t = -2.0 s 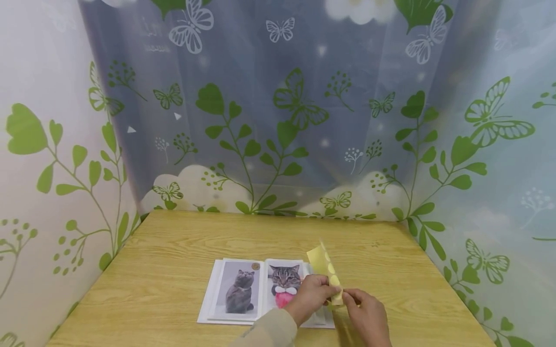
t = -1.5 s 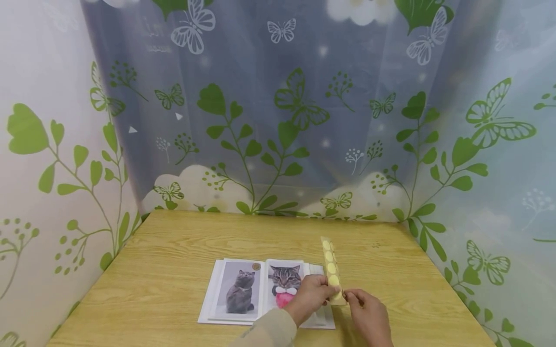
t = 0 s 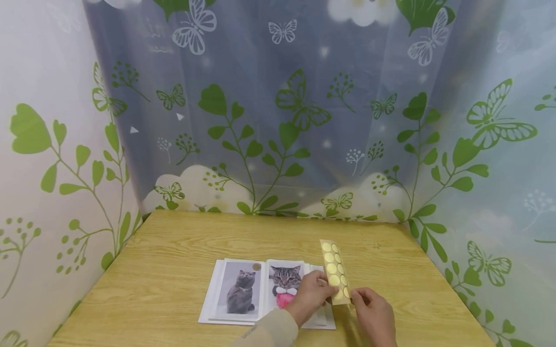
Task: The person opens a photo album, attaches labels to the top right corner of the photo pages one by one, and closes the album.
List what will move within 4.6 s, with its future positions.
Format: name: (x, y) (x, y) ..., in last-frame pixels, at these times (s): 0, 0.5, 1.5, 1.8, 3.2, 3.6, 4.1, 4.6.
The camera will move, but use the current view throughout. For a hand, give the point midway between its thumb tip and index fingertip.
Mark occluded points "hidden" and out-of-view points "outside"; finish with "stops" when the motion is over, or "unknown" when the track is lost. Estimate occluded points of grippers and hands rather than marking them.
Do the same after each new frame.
sheet of round gold stickers: (335, 273) (339, 275) (349, 293) (350, 298) (356, 297) stops
round gold sticker: (347, 293) (354, 293) (354, 289) (351, 289) (335, 280) (325, 278) (315, 270) (307, 265)
left hand: (333, 281) (329, 279) (334, 293) (330, 291) (289, 286) (289, 292) stops
right hand: (349, 286) (354, 285) (354, 283) (351, 283) (332, 274) (326, 271) (316, 263) (307, 258)

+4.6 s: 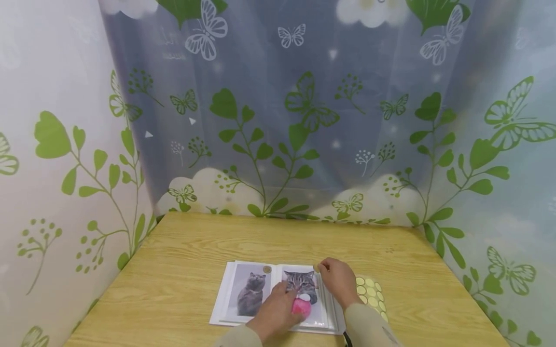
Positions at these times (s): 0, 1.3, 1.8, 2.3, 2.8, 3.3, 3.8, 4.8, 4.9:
right hand: (318, 261) (309, 263) (307, 267) (306, 269) (305, 274) (308, 275) (307, 272) stops

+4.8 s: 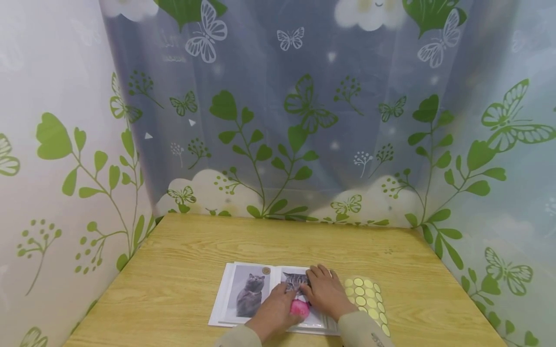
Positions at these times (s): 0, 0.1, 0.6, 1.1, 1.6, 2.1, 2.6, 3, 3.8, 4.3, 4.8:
left hand: (299, 296) (299, 296) (299, 297) (299, 297) (299, 298) (299, 297) (299, 297) (295, 290) (264, 278) (238, 276) (226, 279)
right hand: (303, 272) (303, 272) (300, 273) (302, 274) (305, 274) (304, 273) (304, 273) (311, 277) (323, 281) (334, 283) (329, 287)

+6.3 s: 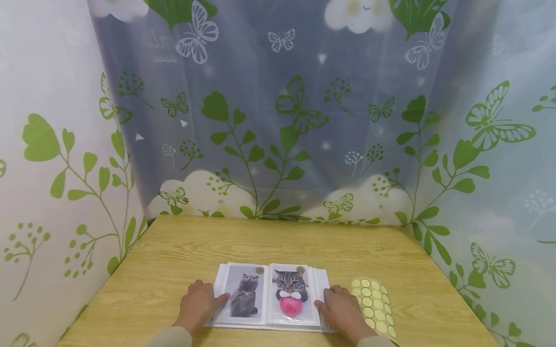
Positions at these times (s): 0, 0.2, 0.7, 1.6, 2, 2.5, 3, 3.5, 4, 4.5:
left hand: (223, 290) (223, 290) (223, 287) (223, 285) (221, 281) (218, 279) (227, 280) (231, 267) (243, 258) (269, 256)
right hand: (319, 291) (319, 292) (319, 292) (319, 292) (319, 292) (319, 293) (320, 291) (315, 291) (311, 291) (308, 291)

